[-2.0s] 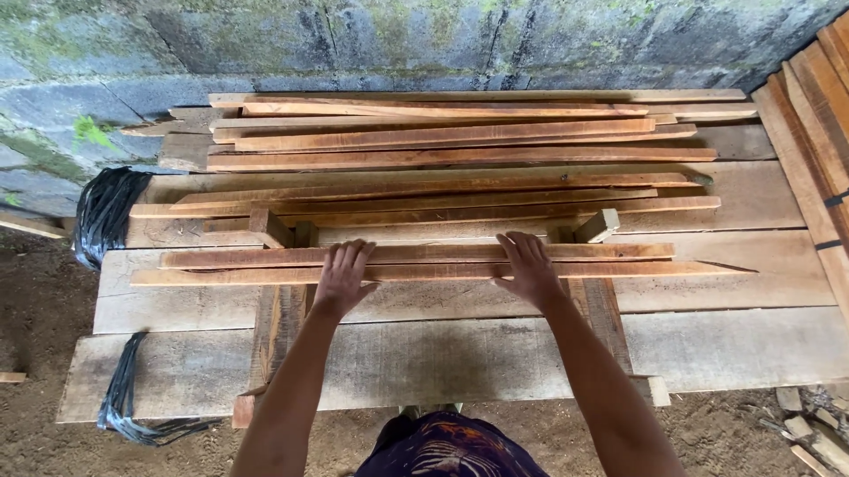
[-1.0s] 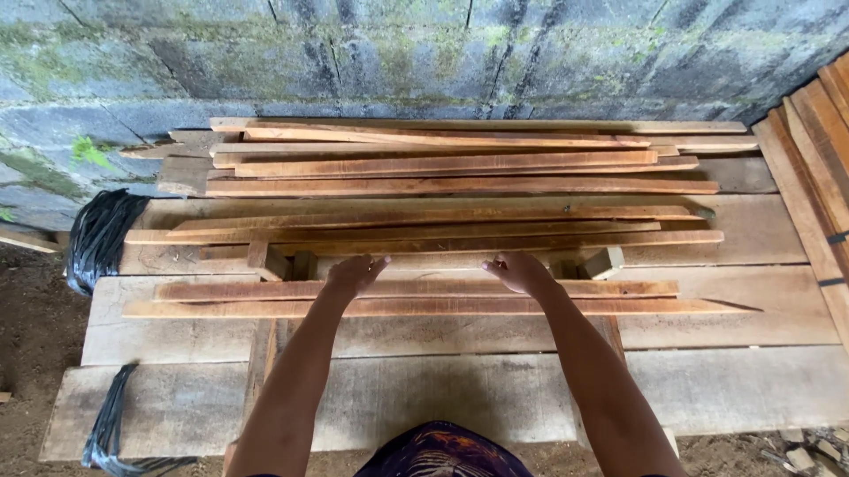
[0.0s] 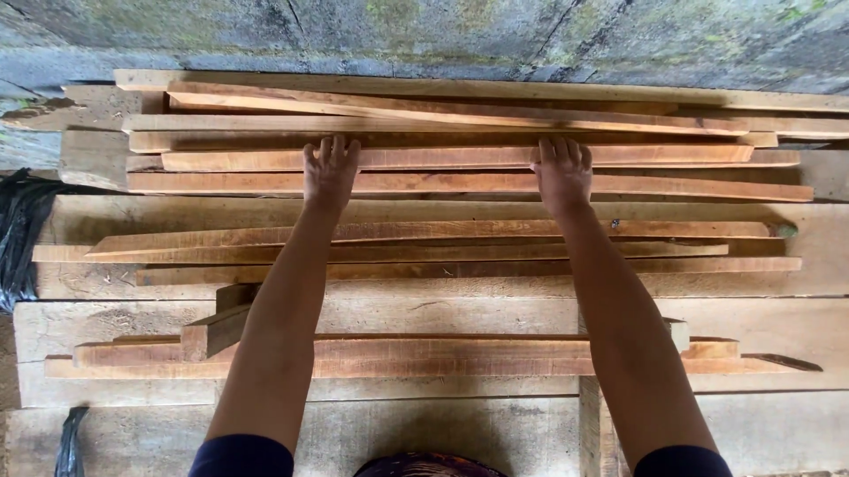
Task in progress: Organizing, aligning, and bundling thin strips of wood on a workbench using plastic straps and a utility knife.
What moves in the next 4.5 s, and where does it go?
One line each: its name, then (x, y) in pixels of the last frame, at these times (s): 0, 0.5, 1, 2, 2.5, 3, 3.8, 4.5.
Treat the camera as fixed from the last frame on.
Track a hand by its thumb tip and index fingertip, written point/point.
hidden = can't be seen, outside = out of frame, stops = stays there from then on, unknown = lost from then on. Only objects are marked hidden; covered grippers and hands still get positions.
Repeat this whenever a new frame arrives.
reddish-brown wood strip: (458, 158) (462, 205) (477, 308) (430, 423) (424, 398) (423, 393) (424, 395) (418, 387)
left hand: (350, 166)/(352, 145) (332, 192)/(335, 183) (317, 262)/(325, 247) (348, 387)/(321, 360) (342, 369)/(331, 348) (334, 367)/(335, 347) (336, 363)/(336, 346) (346, 366)/(339, 349)
right hand: (540, 167)/(544, 139) (545, 204)/(555, 186) (572, 265)/(596, 257) (542, 382)/(556, 357) (519, 373)/(526, 356) (518, 368)/(522, 357) (518, 379)/(519, 361) (513, 371)/(524, 353)

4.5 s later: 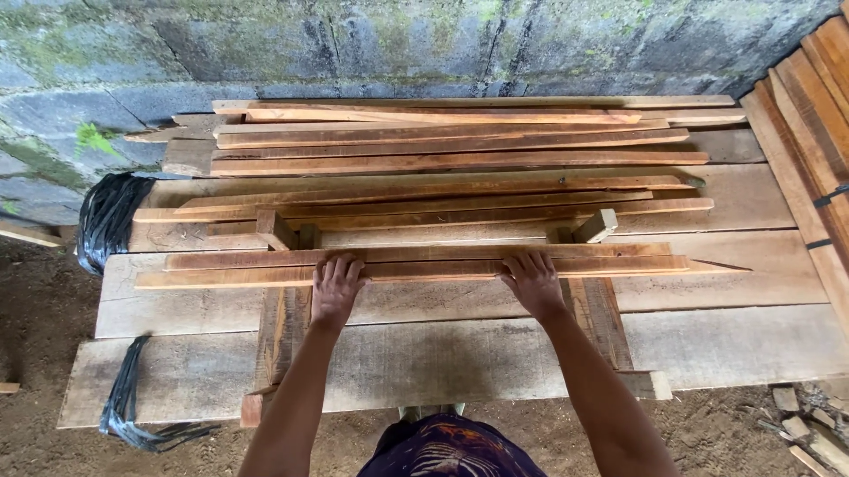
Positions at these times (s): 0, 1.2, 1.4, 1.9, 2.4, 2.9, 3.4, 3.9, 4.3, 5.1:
left hand: (367, 282)/(362, 263) (416, 287)/(408, 250) (438, 288)/(427, 249) (425, 291)/(421, 251) (385, 287)/(371, 252) (380, 243)/(368, 242) (372, 187)/(365, 189) (375, 177)/(372, 152) (369, 176)/(367, 152) (390, 194)/(367, 168)
right hand: (497, 274)/(504, 259) (469, 284)/(473, 251) (466, 284)/(472, 251) (465, 287)/(467, 250) (487, 283)/(502, 251) (490, 231)/(499, 252) (497, 182)/(501, 181) (497, 166)/(499, 148) (503, 169)/(505, 147) (513, 187)/(530, 163)

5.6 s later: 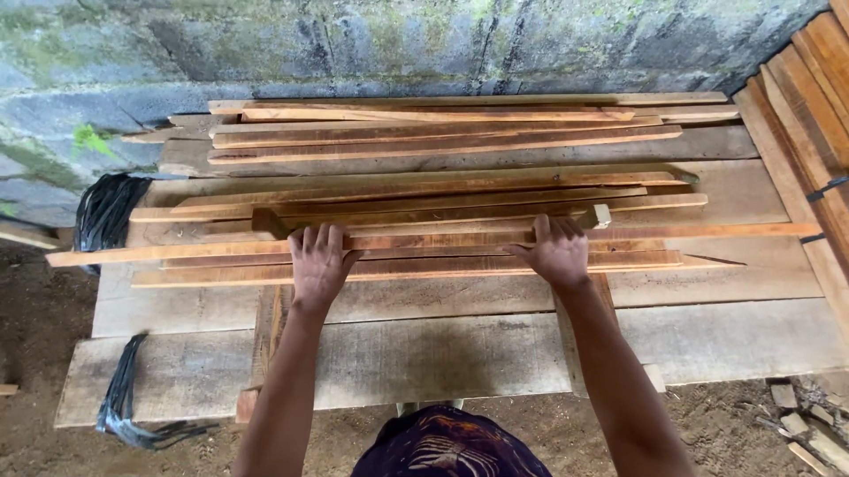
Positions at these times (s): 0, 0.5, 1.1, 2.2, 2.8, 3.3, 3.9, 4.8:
long orange wood strip: (438, 241) (438, 282) (434, 297) (438, 289) stops
left hand: (358, 257)/(341, 239) (375, 297)/(358, 277) (373, 315)/(364, 290) (351, 302)/(357, 284) (355, 299)/(357, 286) (396, 300)/(399, 245) (368, 308)/(364, 245) (382, 277)/(365, 249)
right hand: (504, 243)/(540, 231) (503, 290)/(514, 268) (492, 313)/(503, 284) (495, 296)/(503, 282) (501, 290)/(506, 279) (450, 294)/(441, 247) (495, 302)/(495, 243) (483, 276)/(496, 245)

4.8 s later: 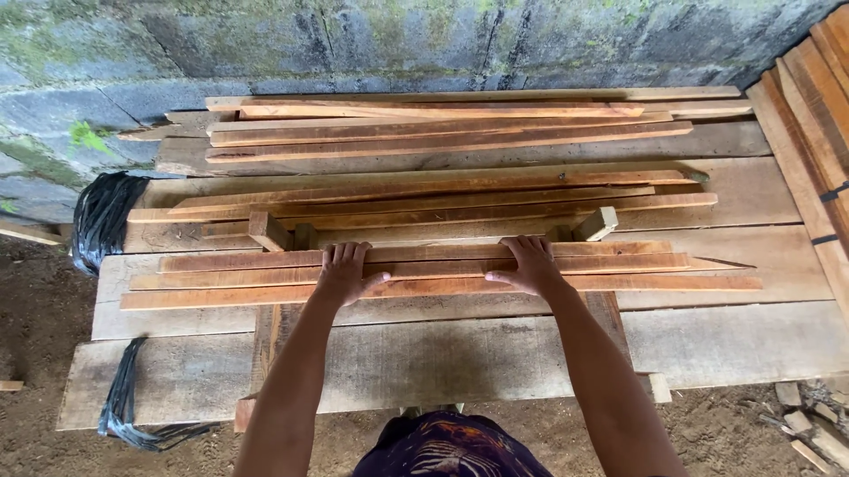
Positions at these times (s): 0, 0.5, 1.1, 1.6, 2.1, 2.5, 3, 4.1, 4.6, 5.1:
wood strip with green tip: (440, 186) (440, 186) (440, 186) (442, 180) (442, 181) (442, 176) (472, 186) (452, 261) (450, 281) (447, 282)
left hand: (385, 276)/(369, 248) (388, 260)/(366, 254) (379, 242)/(361, 243) (354, 213)/(348, 207) (354, 205)/(347, 194) (351, 189)/(340, 166) (364, 213)/(339, 183) (351, 280)/(341, 258) (359, 294)/(351, 276) (353, 297)/(347, 265)
right hand: (489, 277)/(502, 245) (487, 264)/(505, 251) (491, 234)/(501, 242) (487, 205)/(489, 192) (486, 191)/(488, 174) (502, 189)/(512, 169) (522, 195)/(534, 175) (509, 268)/(518, 247) (505, 290)/(510, 278) (505, 287)/(510, 269)

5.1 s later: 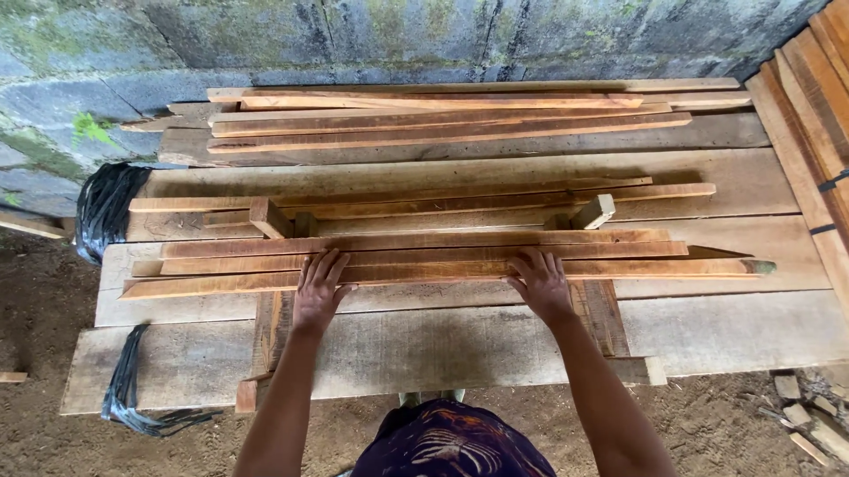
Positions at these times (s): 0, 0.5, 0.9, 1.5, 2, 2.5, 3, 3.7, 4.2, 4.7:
left hand: (354, 286)/(348, 255) (410, 294)/(414, 227) (416, 288)/(414, 228) (364, 295)/(360, 234) (364, 293)/(355, 231) (407, 274)/(382, 232) (401, 254)/(380, 240) (390, 227)/(377, 239) (371, 164)/(364, 166) (380, 109)/(378, 85)
right hand: (505, 277)/(510, 260) (446, 286)/(445, 227) (450, 289)/(447, 227) (513, 287)/(524, 232) (505, 287)/(515, 227) (468, 286)/(472, 234) (463, 285)/(471, 234) (466, 221)/(483, 242) (499, 152)/(504, 154) (502, 111)/(503, 84)

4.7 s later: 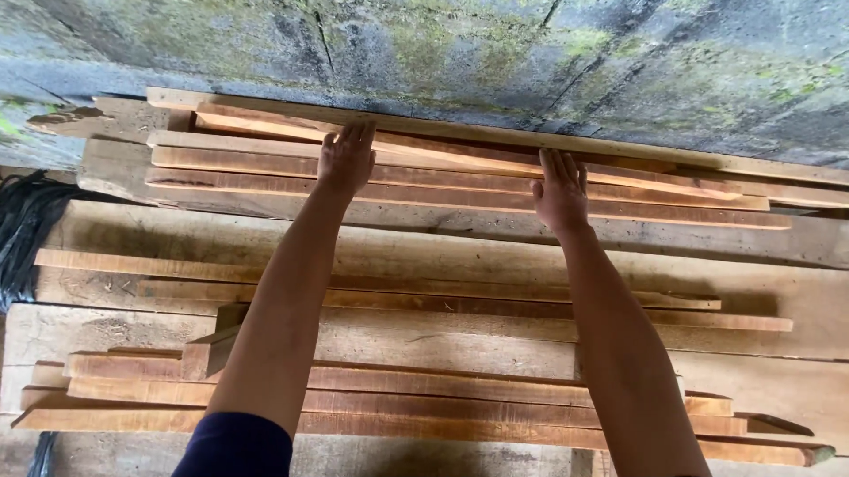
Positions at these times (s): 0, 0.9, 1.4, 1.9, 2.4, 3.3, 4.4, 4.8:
shorter light orange wood strip: (462, 155) (470, 252) (452, 364) (433, 410) (425, 432) (428, 438) (429, 432) (429, 446)
left hand: (370, 154)/(371, 121) (342, 249)/(331, 222) (365, 376)/(331, 338) (354, 430)/(322, 396) (358, 447)/(333, 422) (342, 442)/(338, 423) (343, 447)/(337, 431) (333, 452)/(332, 444)
right hand: (534, 183)/(542, 149) (534, 276)/(546, 264) (547, 394)/(569, 375) (528, 445)/(569, 419) (499, 460)/(534, 438) (512, 462)/(529, 446) (512, 451)/(524, 440) (525, 455)/(529, 446)

